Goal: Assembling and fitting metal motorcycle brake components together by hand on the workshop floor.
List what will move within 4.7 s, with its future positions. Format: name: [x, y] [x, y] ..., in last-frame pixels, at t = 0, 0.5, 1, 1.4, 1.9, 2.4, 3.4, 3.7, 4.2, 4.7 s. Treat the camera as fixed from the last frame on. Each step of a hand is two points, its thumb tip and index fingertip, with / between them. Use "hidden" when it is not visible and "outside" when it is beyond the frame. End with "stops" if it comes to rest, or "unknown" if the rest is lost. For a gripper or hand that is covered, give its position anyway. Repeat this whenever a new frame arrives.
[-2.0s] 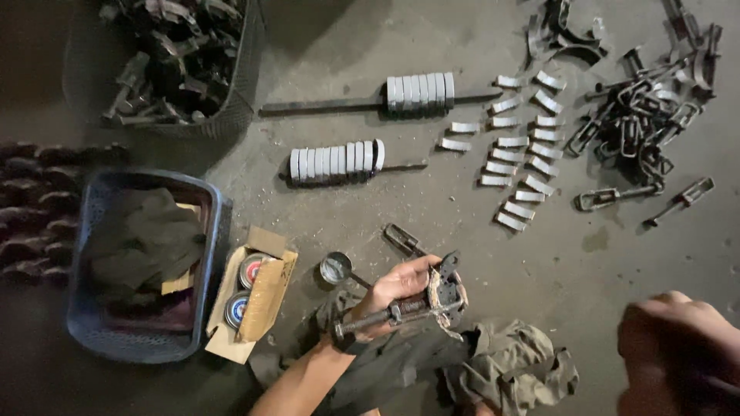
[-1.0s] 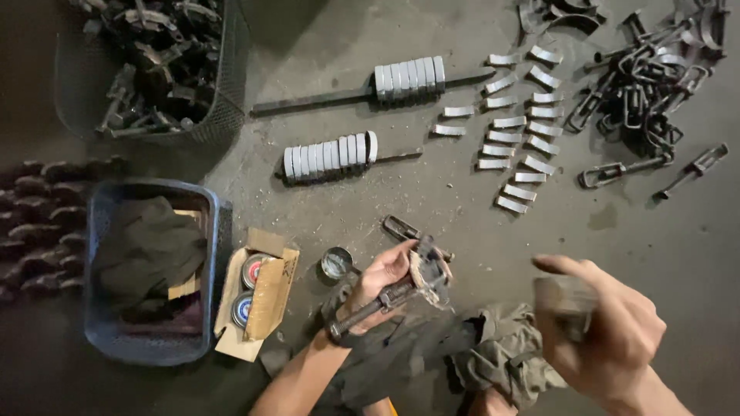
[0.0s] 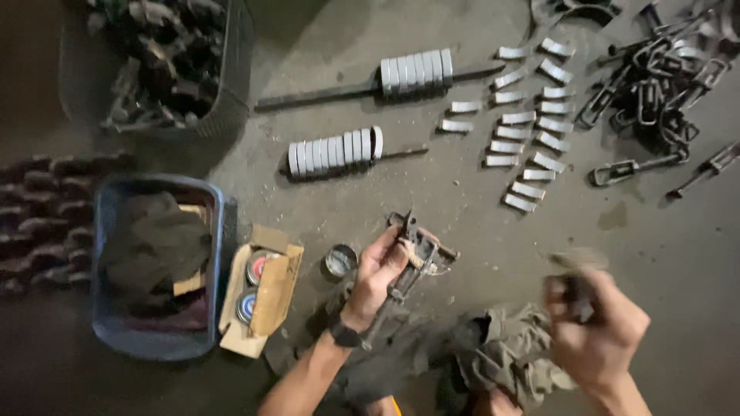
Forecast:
brake shoe with screw clamp attached: [412, 261] [429, 259] [438, 246] [436, 242] [367, 221] [427, 269] [455, 343] [446, 325] [336, 210] [399, 225]
screw clamp with wide U-frame: [577, 289] [560, 296] stops
dark narrow screw clamp: [439, 250] hidden hidden hidden [407, 218] [539, 277] hidden hidden [466, 220] [432, 254]
left hand: [404, 247]/[418, 240] [432, 261]/[415, 214] [418, 255]/[424, 217] [412, 230]/[428, 197] [383, 231]/[378, 217] [430, 283]/[427, 258] [461, 378]/[469, 322] [451, 351]/[452, 302] [356, 195]/[357, 197] [369, 212]/[377, 186]
right hand: [540, 285]/[550, 262] [453, 314]/[441, 284] [462, 283]/[463, 274] [466, 270]/[464, 287] [409, 227]/[422, 213] [538, 296]/[502, 249] [523, 410]/[514, 402] [488, 374]/[490, 373] [501, 208]/[485, 215] [419, 271]/[420, 234]

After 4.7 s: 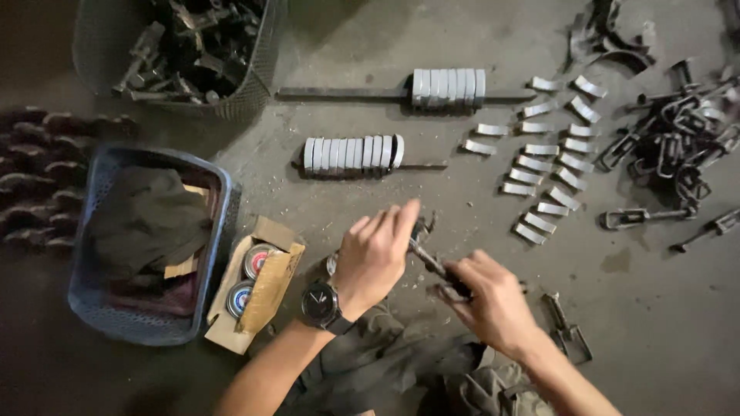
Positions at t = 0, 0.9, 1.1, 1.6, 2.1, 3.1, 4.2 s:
brake shoe with screw clamp attached: [423, 247] [391, 259] [389, 280] [415, 295] [423, 306] [419, 288] [435, 275]
screw clamp with wide U-frame: [567, 329] [567, 329] [567, 329] [578, 323] [518, 325] [622, 383] [444, 319]
dark narrow screw clamp: [462, 285] [443, 256] [466, 273] stops
left hand: [393, 229]/[407, 205] [371, 239]/[394, 231] [383, 254]/[411, 251] [414, 266]/[440, 264] [422, 274]/[445, 269] [410, 272]/[430, 263] [441, 276]/[438, 242]
right hand: [438, 296]/[444, 259] [439, 264]/[453, 242] [538, 317]/[568, 296] [557, 336]/[552, 315] [520, 320]/[516, 292] [598, 363]/[611, 336] [432, 333]/[425, 324]

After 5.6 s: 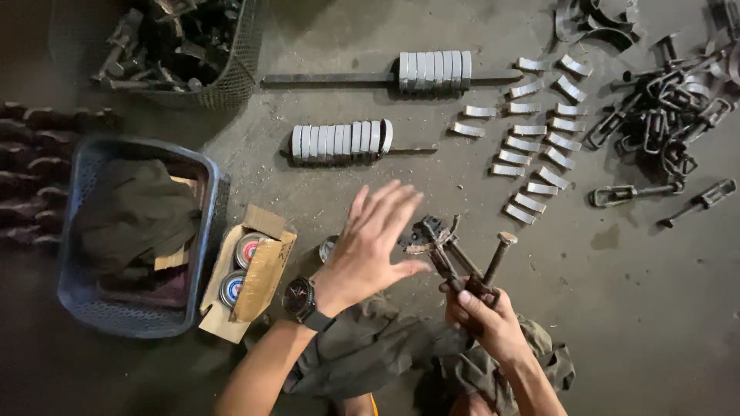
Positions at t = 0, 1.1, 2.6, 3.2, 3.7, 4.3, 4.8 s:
brake shoe with screw clamp attached: [439, 247] [445, 265] [434, 313] [458, 330] [384, 213] hidden hidden
screw clamp with wide U-frame: [488, 277] [616, 401] [570, 310] stops
dark narrow screw clamp: [460, 254] [460, 254] [472, 380] hidden hidden [401, 226] [403, 226]
left hand: [434, 267]/[414, 188] [423, 270]/[432, 246] [424, 320]/[428, 292] [456, 355]/[460, 313] [368, 214]/[372, 191] unknown
right hand: [462, 294]/[447, 292] [537, 323]/[544, 286] [487, 403]/[439, 394] [541, 363]/[527, 356] [560, 268]/[546, 260] [401, 223]/[401, 191] [677, 177]/[681, 196]

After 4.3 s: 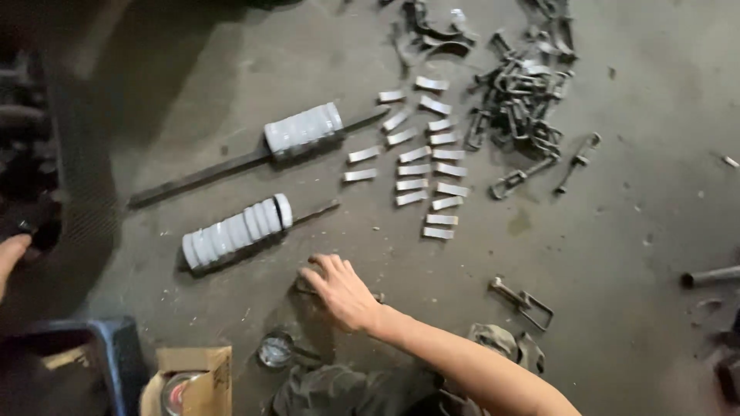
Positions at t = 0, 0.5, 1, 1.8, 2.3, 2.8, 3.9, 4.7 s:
hex-bolt screw clamp: [523, 177] [514, 178] [416, 242] [167, 300] [182, 296] [278, 273] [318, 280] [326, 279]
curved silver brake shoe: [284, 210] [284, 210] [284, 210] [276, 209] [299, 295] [284, 321] [324, 283] [314, 297]
right hand: [323, 295]/[310, 265] [533, 156]/[543, 169] [428, 230]/[416, 222] [277, 234]/[286, 225] [331, 320]/[331, 312] [298, 290]/[277, 255] [296, 311]/[290, 298] [371, 264]/[361, 195]

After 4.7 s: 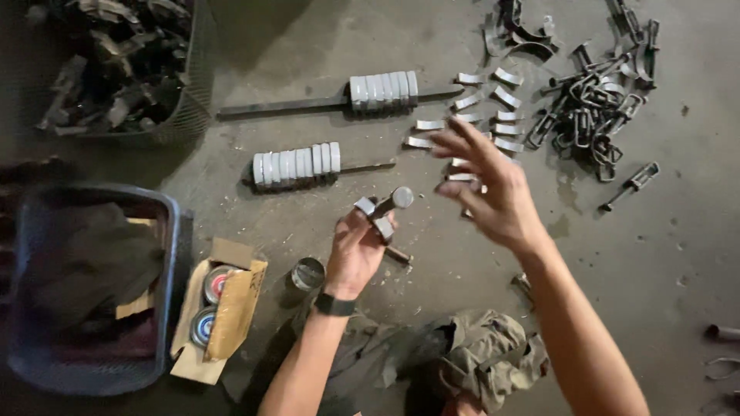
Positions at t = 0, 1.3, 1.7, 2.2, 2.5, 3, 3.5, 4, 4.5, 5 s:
hex-bolt screw clamp: [387, 207] [414, 243] [439, 272] [444, 275] [443, 267] [400, 203] [387, 204] [375, 206] [327, 219] [382, 200]
curved silver brake shoe: [375, 218] [359, 231] [371, 247] [375, 247] [375, 244] [391, 221] [372, 215] [343, 221] [322, 225] [350, 207]
small curved lining strip: hidden [410, 246] [401, 243] [403, 242] [402, 240] [403, 218] [378, 222] [355, 226] [334, 230] [358, 206]
curved steel backing strip: hidden hidden hidden hidden hidden hidden hidden hidden [626, 150] [450, 232]
left hand: [360, 221]/[374, 208] [352, 248]/[369, 218] [375, 269]/[378, 236] [382, 266]/[388, 235] [382, 263]/[389, 232] [364, 217]/[385, 208] [367, 222]/[380, 200] [359, 218]/[378, 203] [309, 213]/[327, 204] [337, 209]/[350, 197]
right hand: [441, 191]/[452, 123] [408, 269]/[419, 255] [401, 270]/[413, 260] [401, 273]/[414, 261] [402, 270]/[416, 259] [379, 224]/[377, 190] [382, 229]/[378, 186] [398, 224]/[399, 180] [610, 152]/[626, 145] [464, 246]/[461, 240]

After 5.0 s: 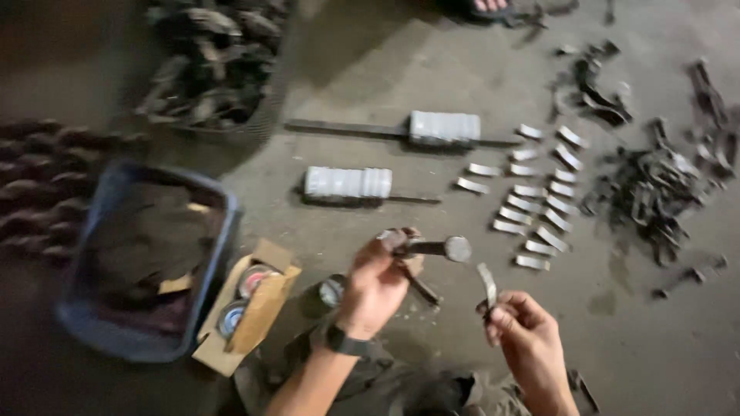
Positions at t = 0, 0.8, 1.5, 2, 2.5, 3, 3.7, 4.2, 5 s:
hex-bolt screw clamp: [430, 247] [418, 255] [437, 279] [451, 262] [454, 265] [461, 276] [433, 266] [439, 276] [436, 306]
curved silver brake shoe: [395, 246] [387, 273] [397, 272] [409, 268] [406, 268] [401, 260] [386, 253] [398, 257] [430, 275]
small curved lining strip: [401, 244] [393, 274] [401, 269] [412, 262] [408, 260] [404, 255] [390, 248] [404, 254] hidden
curved steel backing strip: [488, 289] [404, 282] [405, 273] [414, 264] [411, 263] [406, 257] [393, 251] [406, 256] [439, 276]
left hand: [384, 247]/[398, 237] [370, 264]/[391, 248] [383, 269]/[405, 252] [394, 261]/[411, 251] [392, 260]/[409, 250] [391, 262]/[406, 248] [386, 254]/[395, 245] [407, 264]/[410, 248] [418, 305]/[431, 254]
right hand: [500, 308]/[498, 300] [407, 304]/[421, 282] [427, 301]/[447, 250] [450, 266]/[459, 254] [442, 272]/[447, 260] [423, 288]/[435, 274] [474, 281]/[483, 239] [454, 295]/[469, 286] [457, 320]/[463, 352]

